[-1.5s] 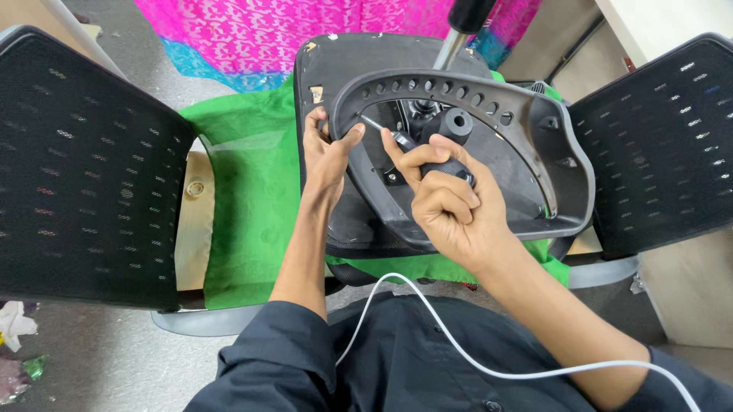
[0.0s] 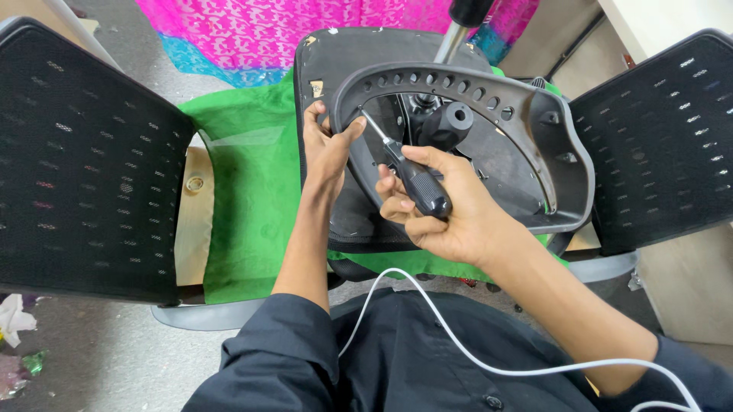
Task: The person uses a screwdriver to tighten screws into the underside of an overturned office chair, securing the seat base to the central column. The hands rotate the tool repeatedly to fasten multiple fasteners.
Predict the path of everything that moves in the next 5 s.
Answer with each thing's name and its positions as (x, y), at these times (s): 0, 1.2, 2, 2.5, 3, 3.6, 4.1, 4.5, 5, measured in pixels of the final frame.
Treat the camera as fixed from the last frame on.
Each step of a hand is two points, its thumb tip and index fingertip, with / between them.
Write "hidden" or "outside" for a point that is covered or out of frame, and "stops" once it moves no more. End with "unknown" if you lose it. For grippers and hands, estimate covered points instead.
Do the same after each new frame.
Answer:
black-handled screwdriver: (410, 174) (405, 164) (399, 185) (408, 177) (406, 172) (414, 171) (443, 162) (433, 150) (431, 147)
right hand: (410, 151)/(390, 172) (401, 141)/(393, 144) (388, 146)/(382, 170) (401, 139)/(391, 157) (398, 162)/(400, 152) (419, 153)/(394, 166) (441, 179)/(443, 151) (429, 164)/(432, 135) (427, 160)/(429, 135)

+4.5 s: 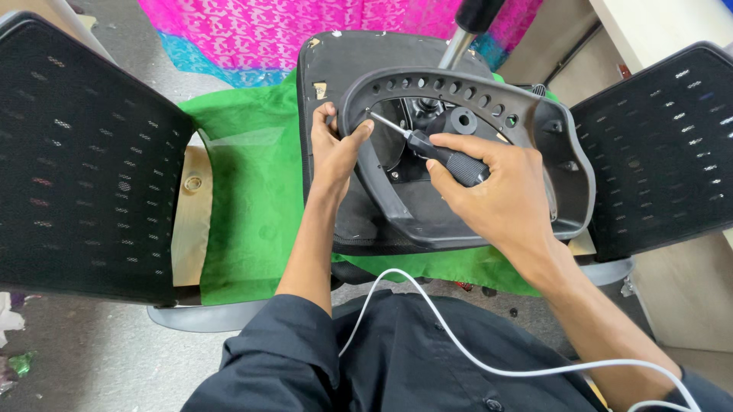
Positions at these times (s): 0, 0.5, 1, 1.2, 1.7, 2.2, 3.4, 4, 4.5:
black-handled screwdriver: (438, 153) (436, 150) (428, 151) (425, 147) (433, 141) (424, 156) (433, 130) (435, 137) (428, 132)
right hand: (434, 166)/(436, 138) (431, 163)/(433, 138) (420, 161)/(420, 138) (420, 152)/(418, 138) (415, 142)/(434, 113) (422, 179)/(419, 137) (454, 114)/(447, 125) (430, 157)/(434, 119) (429, 131)/(432, 131)

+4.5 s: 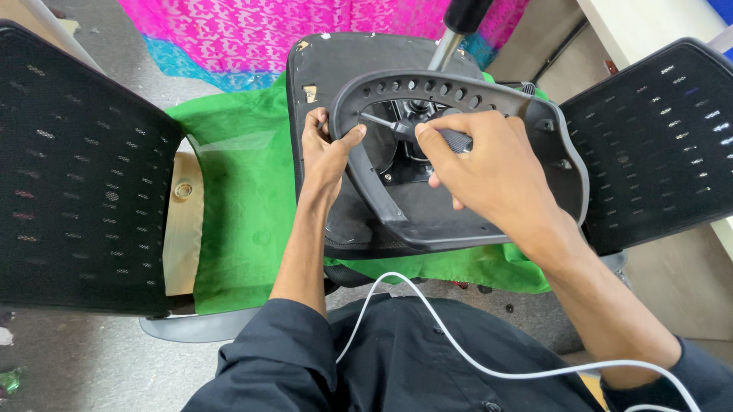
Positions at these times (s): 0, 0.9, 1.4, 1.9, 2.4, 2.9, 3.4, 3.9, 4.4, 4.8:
black-handled screwdriver: (419, 133) (425, 129) (421, 121) (431, 131) (436, 131) (431, 136) (420, 136) (422, 134) (414, 130) (422, 138)
right hand: (420, 132)/(423, 132) (422, 149)/(420, 113) (412, 121)/(424, 118) (423, 137)/(438, 114) (431, 146)/(435, 112) (427, 154)/(429, 118) (410, 136)/(419, 149) (424, 151)/(432, 121) (429, 120)/(414, 123) (413, 150)/(418, 131)

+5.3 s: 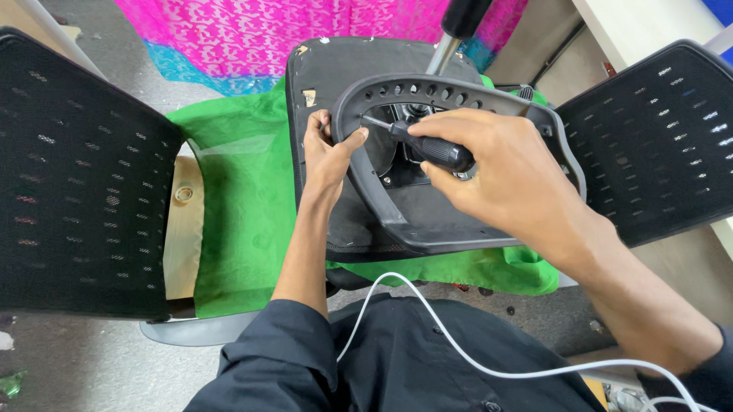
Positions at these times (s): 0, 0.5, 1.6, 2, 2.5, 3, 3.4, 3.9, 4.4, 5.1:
black-handled screwdriver: (423, 143) (420, 131) (418, 134) (422, 127) (418, 139) (424, 123) (430, 137) (420, 139) (427, 138) (420, 135)
right hand: (428, 170)/(417, 129) (411, 139)/(425, 114) (410, 147)/(412, 116) (416, 138)/(420, 120) (424, 159)/(406, 125) (424, 129)/(426, 120) (439, 160)/(422, 121) (420, 148)/(420, 133) (435, 168)/(427, 126) (426, 145)/(425, 137)

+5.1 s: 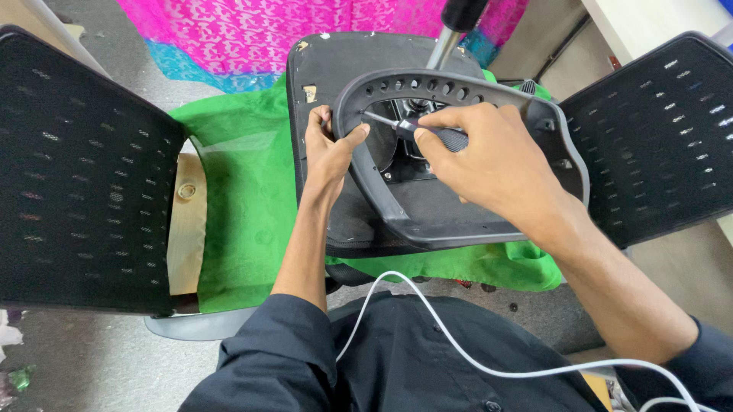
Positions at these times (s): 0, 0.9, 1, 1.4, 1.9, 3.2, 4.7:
right hand: (427, 143)/(427, 134) (418, 155)/(415, 110) (429, 162)/(431, 129) (424, 134)/(424, 152) (410, 153)/(426, 127) (430, 109)/(438, 128) (435, 162)/(435, 118)

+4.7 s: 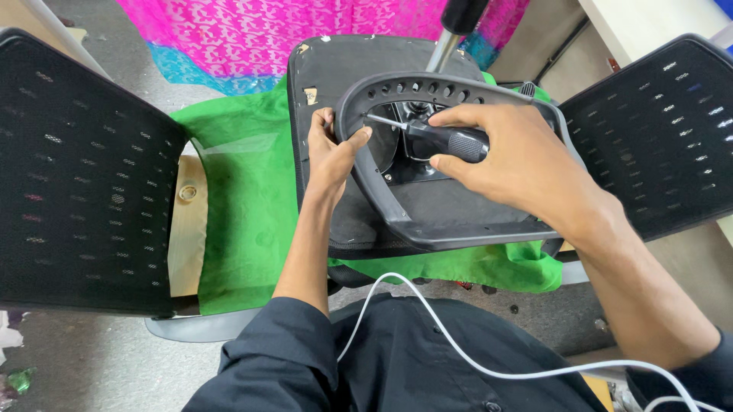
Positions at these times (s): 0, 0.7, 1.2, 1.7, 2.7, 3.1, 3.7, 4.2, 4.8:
right hand: (436, 164)/(435, 120) (429, 136)/(427, 141) (429, 153)/(443, 126) (437, 154)/(438, 117) (437, 154)/(429, 107) (430, 156)/(427, 118) (431, 144)/(435, 127) (439, 154)/(431, 118) (424, 144)/(421, 111)

